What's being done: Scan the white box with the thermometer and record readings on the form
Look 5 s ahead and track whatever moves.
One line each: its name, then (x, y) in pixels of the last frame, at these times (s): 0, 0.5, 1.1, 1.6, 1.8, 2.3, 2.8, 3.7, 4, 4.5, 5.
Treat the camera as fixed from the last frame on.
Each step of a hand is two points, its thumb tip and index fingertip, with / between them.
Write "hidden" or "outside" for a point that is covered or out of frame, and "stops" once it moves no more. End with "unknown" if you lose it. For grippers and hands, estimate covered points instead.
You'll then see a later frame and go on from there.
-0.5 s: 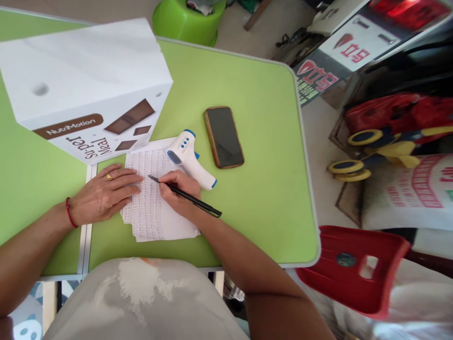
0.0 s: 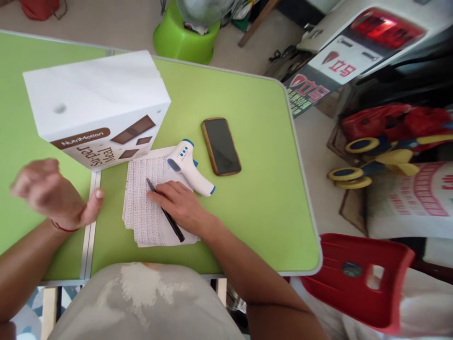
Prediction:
white NutriMotion box: (99, 109) (117, 121) (137, 135) (136, 137) (135, 138) (136, 138) (137, 138) (130, 128) (108, 111) (106, 109) (98, 109)
white and blue infrared thermometer: (189, 168) (187, 166) (161, 194) (160, 193) (159, 196) (161, 195) (162, 196) (160, 195) (173, 177) (185, 164) (189, 165)
black pen: (166, 211) (165, 208) (165, 208) (165, 208) (165, 208) (165, 208) (165, 208) (165, 208) (165, 208) (165, 208) (164, 197)
right hand: (160, 198)/(149, 196) (179, 176)/(191, 159) (159, 223)/(154, 202) (154, 219)/(153, 209) (150, 223)/(150, 213) (152, 223)/(150, 214) (155, 223)/(151, 216) (153, 224)/(151, 204) (172, 191)/(173, 173) (184, 175)/(189, 159) (162, 197)/(155, 188)

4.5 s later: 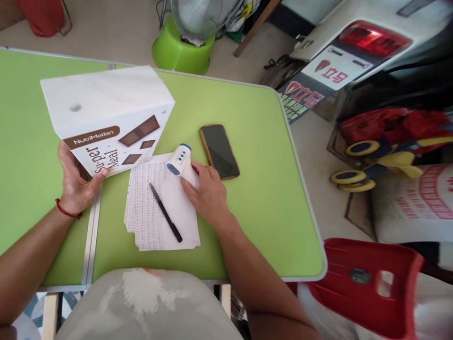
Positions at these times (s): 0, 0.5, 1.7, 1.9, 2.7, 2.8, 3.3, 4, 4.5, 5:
black pen: (166, 212) (165, 202) (184, 199) (183, 200) (184, 202) (186, 202) (186, 202) (189, 201) (186, 203) (185, 204)
left hand: (112, 170)/(82, 137) (106, 174)/(67, 147) (130, 204)/(144, 200) stops
right hand: (184, 180)/(189, 164) (163, 202)/(156, 192) (162, 190)/(159, 190) (162, 190)/(158, 190) (162, 192)/(160, 191) (163, 192)/(160, 191) (165, 191)/(161, 191) (165, 191)/(163, 190) (163, 193)/(160, 193) (165, 193)/(160, 194)

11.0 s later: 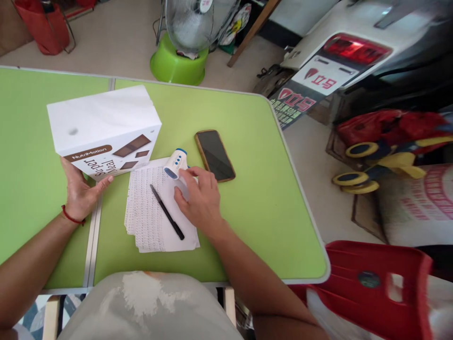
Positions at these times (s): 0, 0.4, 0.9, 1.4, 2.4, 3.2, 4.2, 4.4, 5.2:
white NutriMotion box: (105, 131) (105, 133) (134, 154) stops
white and blue infrared thermometer: (180, 171) (180, 171) (159, 201) stops
left hand: (112, 176)/(108, 154) (111, 171)/(89, 143) (124, 190)/(105, 157) (123, 190)/(107, 156) (123, 192)/(107, 157) (123, 192)/(108, 158) (124, 192)/(112, 161) stops
right hand: (179, 186)/(176, 171) (181, 183)/(188, 165) (155, 229)/(156, 218) (150, 229)/(158, 223) stops

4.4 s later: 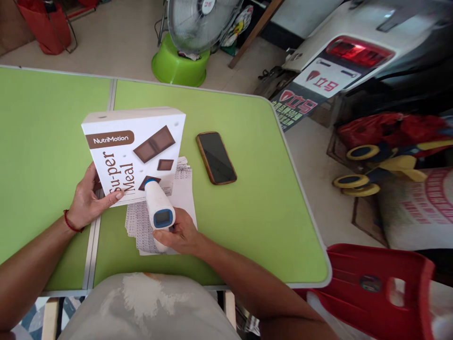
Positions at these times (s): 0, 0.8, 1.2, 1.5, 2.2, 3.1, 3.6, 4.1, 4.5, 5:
white NutriMotion box: (134, 155) (134, 155) (121, 145) (106, 131) (103, 131) stops
white and blue infrared thermometer: (160, 207) (159, 207) (159, 205) (182, 177) (190, 176) stops
black pen: (168, 214) (168, 214) (168, 214) (168, 214) (168, 214) (193, 209) (190, 202) stops
left hand: (124, 193)/(114, 163) (125, 193)/(114, 163) (117, 188)/(102, 159) (109, 175)/(87, 147) (105, 169)/(80, 142) (134, 219)/(146, 196) (134, 217)/(144, 201) stops
right hand: (152, 232)/(161, 228) (152, 233)/(160, 227) (156, 229)/(155, 213) (178, 192)/(182, 173) (163, 204)/(164, 189) (171, 193)/(165, 187) (167, 192)/(162, 191) stops

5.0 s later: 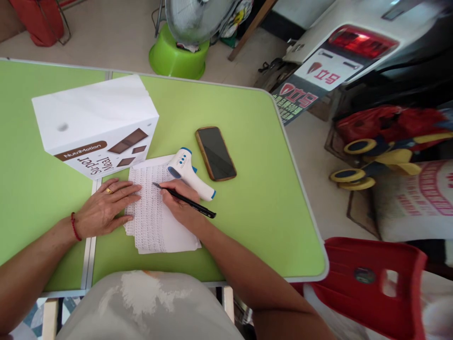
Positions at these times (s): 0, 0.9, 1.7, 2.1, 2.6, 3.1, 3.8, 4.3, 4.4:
black pen: (185, 200) (186, 201) (184, 202) (185, 202) (185, 201) (187, 201) (187, 202) (172, 218) (168, 218)
left hand: (133, 216)/(141, 199) (133, 215)/(141, 199) (132, 216)/(141, 199) (132, 216)/(141, 199) (133, 216)/(141, 199) (132, 215)/(141, 199) (132, 216)/(141, 199) (114, 200)/(117, 189) (95, 195)/(76, 171)
right hand: (164, 190)/(159, 190) (165, 190)/(160, 190) (164, 192)/(158, 193) (164, 191)/(159, 192) (165, 191)/(160, 191) (166, 191)/(160, 191) (167, 192)/(162, 192) (161, 201)/(152, 198) (161, 202)/(150, 199)

